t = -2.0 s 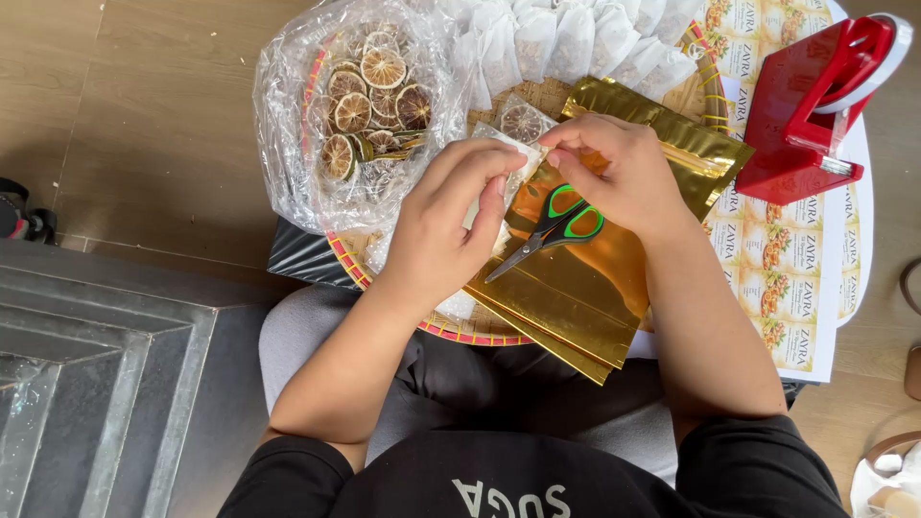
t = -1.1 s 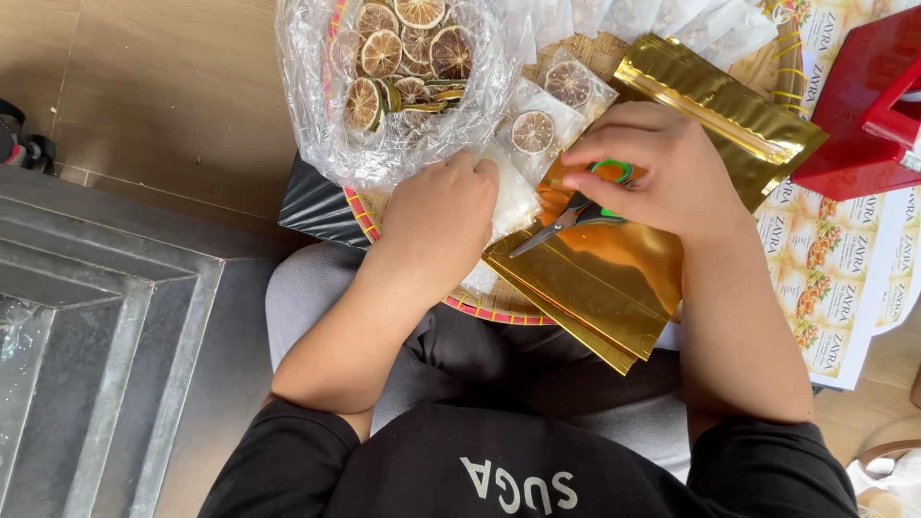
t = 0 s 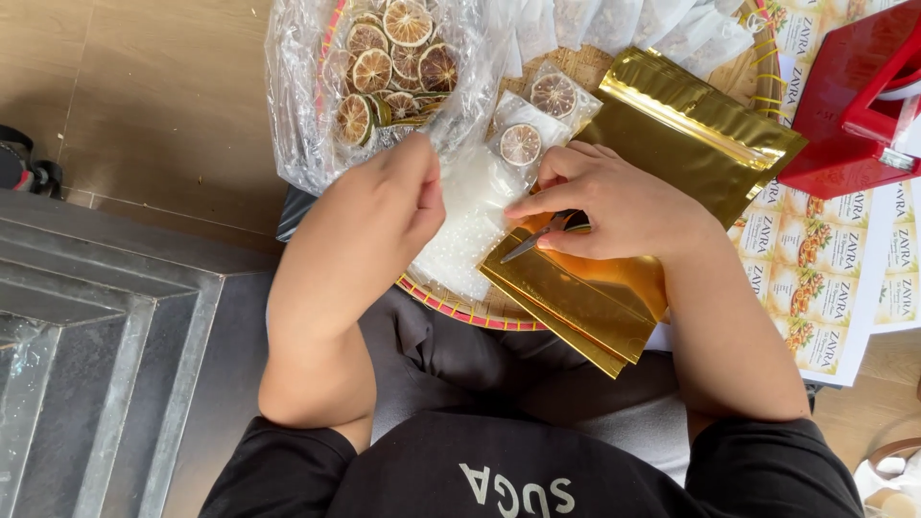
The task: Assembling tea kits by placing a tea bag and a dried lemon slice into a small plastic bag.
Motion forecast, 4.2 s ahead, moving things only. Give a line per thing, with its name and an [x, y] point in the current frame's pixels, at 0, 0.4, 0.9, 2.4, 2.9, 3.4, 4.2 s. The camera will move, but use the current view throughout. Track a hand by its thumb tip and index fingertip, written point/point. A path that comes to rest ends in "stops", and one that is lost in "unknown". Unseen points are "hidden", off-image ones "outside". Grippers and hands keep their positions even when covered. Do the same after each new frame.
small clear dotted plastic bag: [472, 180] [562, 162] [568, 126] [578, 143] [574, 149] [570, 147] [560, 147]
left hand: [422, 190]/[410, 199] [514, 162]/[510, 156] [539, 153]/[529, 128] [553, 180]/[566, 104] [552, 175]/[559, 113] [554, 172]/[558, 117] [537, 157]/[542, 132]
right hand: [541, 242]/[508, 217] [549, 211]/[541, 207] [610, 112]/[627, 89] [605, 123]/[607, 84] [589, 139]/[596, 96] [586, 141]/[592, 111] [585, 141]/[599, 119]

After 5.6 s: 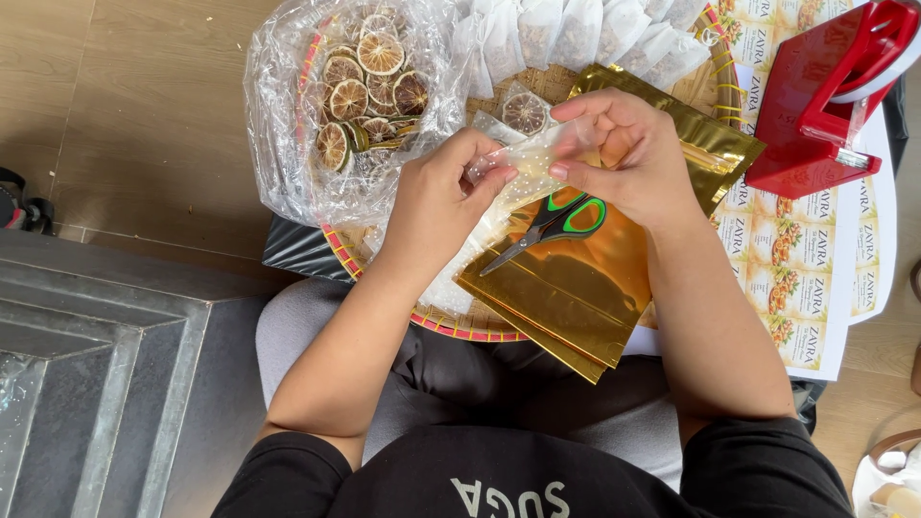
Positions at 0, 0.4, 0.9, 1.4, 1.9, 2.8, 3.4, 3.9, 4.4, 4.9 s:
small clear dotted plastic bag: [532, 160] [531, 159] [530, 157] [531, 162] [579, 110] [545, 155] [539, 154] [530, 153] [535, 139] [531, 139]
left hand: [513, 173]/[494, 165] [511, 173]/[497, 162] [514, 179]/[495, 154] [518, 177]/[511, 137] [547, 196]/[528, 100] [550, 207]/[527, 124] [531, 188]/[518, 129] [527, 182]/[515, 132] [521, 166]/[508, 123] [520, 162]/[507, 122]
right hand: [551, 170]/[555, 118] [551, 173]/[551, 105] [555, 168]/[573, 53] [565, 160]/[614, 27] [608, 117]/[677, 6] [571, 159]/[598, 33] [564, 162]/[586, 40] [562, 157]/[568, 56] [644, 79]/[642, 45] [641, 87]/[654, 29]

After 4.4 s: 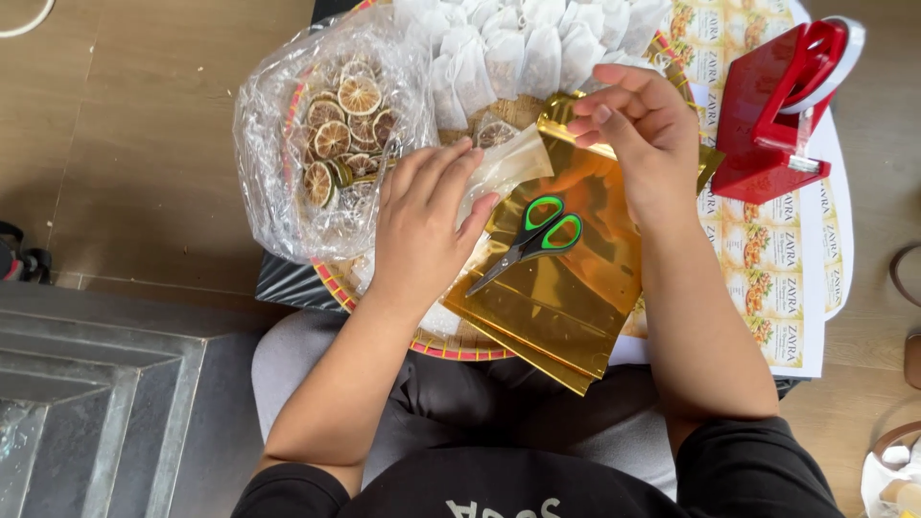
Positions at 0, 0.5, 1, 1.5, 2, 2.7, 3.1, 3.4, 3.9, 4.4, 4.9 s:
small clear dotted plastic bag: [505, 167] [501, 168] [501, 168] [507, 171] [505, 175] [508, 184] [514, 189] [515, 191] [519, 195] [518, 201] [535, 256]
white tea bag: [633, 85] [633, 85] [620, 70] [633, 64] [579, 129] [543, 161] [532, 172] [525, 182] [514, 196] [510, 205] [534, 254]
left hand: [495, 193]/[479, 155] [494, 189]/[478, 154] [493, 196]/[481, 156] [499, 196]/[483, 158] [496, 200]/[480, 156] [503, 211]/[484, 156] [511, 218]/[492, 162] [511, 222]/[493, 164] [520, 220]/[505, 163] [527, 227]/[508, 165] [525, 254]/[525, 225]
right hand: [601, 107]/[596, 77] [604, 112]/[610, 61] [601, 115]/[603, 80] [633, 90]/[653, 57] [574, 147]/[592, 111] [559, 175]/[564, 133] [563, 163]/[558, 141] [556, 177]/[550, 155] [559, 182]/[547, 177] [570, 221]/[533, 186] [552, 225]/[539, 215]

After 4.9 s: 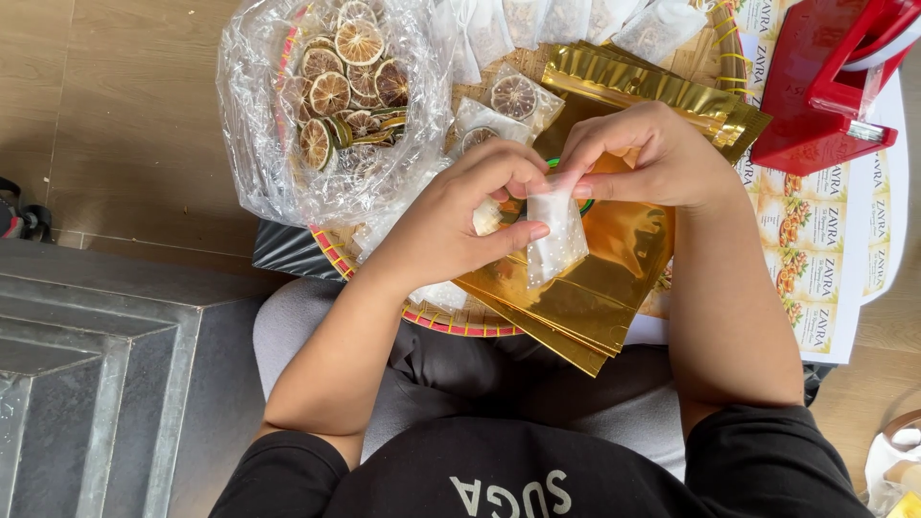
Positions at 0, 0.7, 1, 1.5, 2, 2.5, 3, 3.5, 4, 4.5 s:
small clear dotted plastic bag: [553, 230] [547, 232] [535, 218] [528, 220] [525, 220] [529, 216] [514, 206] [514, 227] [508, 249] [505, 244]
white tea bag: [553, 230] [550, 231] [540, 225] [534, 229] [527, 228] [529, 224] [515, 214] [512, 230] [507, 257] [504, 254]
dried lemon slice: [393, 82] [393, 82] [393, 82] [393, 82] [393, 82] [393, 82] [393, 82] [393, 82] [393, 82] [362, 83]
left hand: [542, 228]/[543, 196] [542, 234]/[541, 204] [522, 201]/[528, 189] [522, 198]/[526, 188] [521, 199]/[525, 188] [529, 230]/[527, 168] [513, 217]/[510, 191] [503, 243]/[510, 215] [491, 263]/[502, 239] [489, 260]/[502, 235]
right hand: [572, 195]/[559, 184] [567, 217]/[565, 199] [566, 233]/[556, 189] [563, 219]/[558, 199] [557, 231]/[554, 204] [559, 213]/[559, 200] [589, 181]/[562, 159] [574, 99]/[575, 93] [387, 96]/[378, 90] [376, 51]/[344, 61]

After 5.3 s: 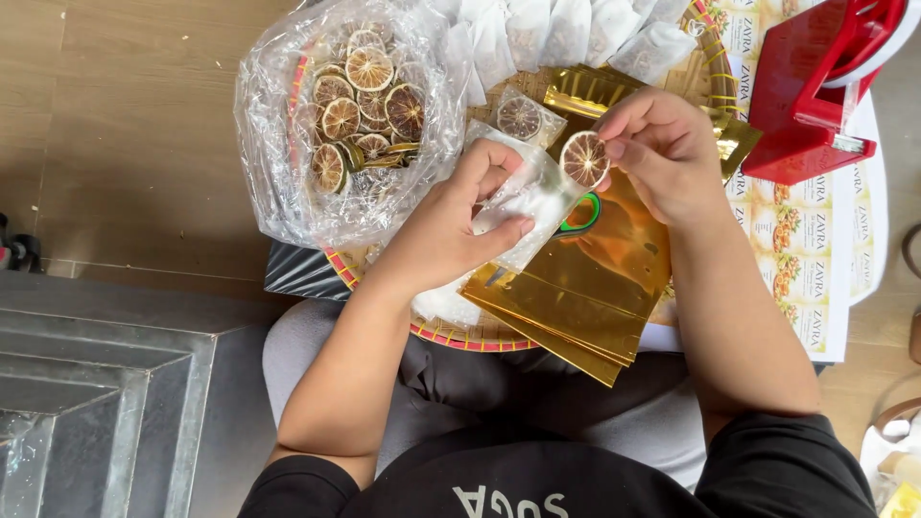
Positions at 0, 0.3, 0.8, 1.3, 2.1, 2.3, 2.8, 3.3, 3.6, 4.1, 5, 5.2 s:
small clear dotted plastic bag: [527, 206] [530, 216] [533, 222] [535, 220] [542, 217] [544, 219] [547, 224] [549, 228] [548, 229] [550, 232] [538, 231] [536, 236]
white tea bag: [524, 216] [527, 225] [525, 243] [528, 239] [529, 248] [530, 248] [532, 252] [534, 255] [533, 255] [535, 258] [525, 261] [524, 264]
dried lemon slice: [584, 160] [574, 184] [549, 208] [550, 203] [542, 220] [544, 225] [540, 242] [540, 248] [540, 249] [540, 255] [531, 253] [529, 256]
left hand: [528, 225]/[515, 179] [533, 231]/[521, 188] [538, 238]/[546, 191] [535, 258]/[543, 190] [531, 256]/[544, 194] [526, 262]/[541, 199] [532, 261]/[541, 196] [537, 267]/[543, 205] [538, 268]/[541, 210] [542, 270]/[541, 218] [532, 232]/[529, 225] [535, 234]/[527, 229]
right hand: [607, 147]/[606, 133] [596, 169]/[592, 150] [585, 189]/[569, 185] [578, 200]/[574, 174] [580, 232]/[565, 188] [578, 243]/[562, 206] [568, 250]/[566, 219] [564, 255]/[564, 231] [563, 253]/[563, 232] [563, 253]/[563, 236] [558, 258]/[553, 236] [558, 263]/[550, 240]

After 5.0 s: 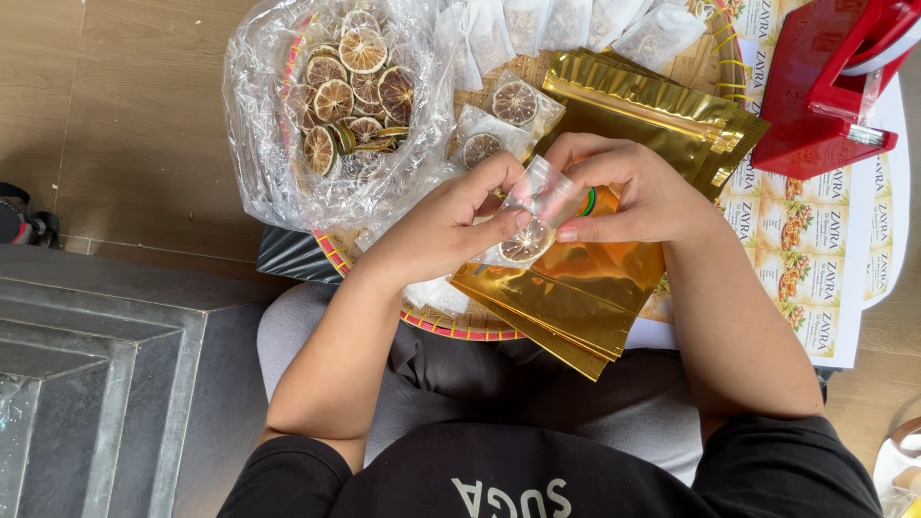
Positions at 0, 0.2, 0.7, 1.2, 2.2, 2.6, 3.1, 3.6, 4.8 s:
small clear dotted plastic bag: [530, 214] [527, 219] [530, 211] [524, 214] [556, 136] [537, 154] [543, 155] [542, 162] [539, 167]
white tea bag: [515, 245] [514, 248] [514, 241] [513, 239] [551, 147] [537, 155] [545, 167] [542, 180] [539, 183]
dried lemon slice: [524, 237] [522, 241] [523, 233] [521, 230] [545, 141] [525, 142] hidden hidden hidden
left hand: [523, 215]/[520, 208] [526, 217]/[518, 212] [522, 210]/[514, 205] [522, 205]/[512, 202] [558, 218]/[550, 145] [536, 197]/[529, 154] [522, 191]/[522, 145] [521, 195]/[527, 148] [527, 213]/[526, 136]
right hand: [549, 242]/[545, 219] [548, 246]/[541, 224] [553, 230]/[546, 197] [549, 227]/[543, 204] [587, 157]/[580, 141] [566, 195]/[554, 168] [572, 181]/[578, 142] [539, 200]/[544, 163] [544, 195]/[545, 163]

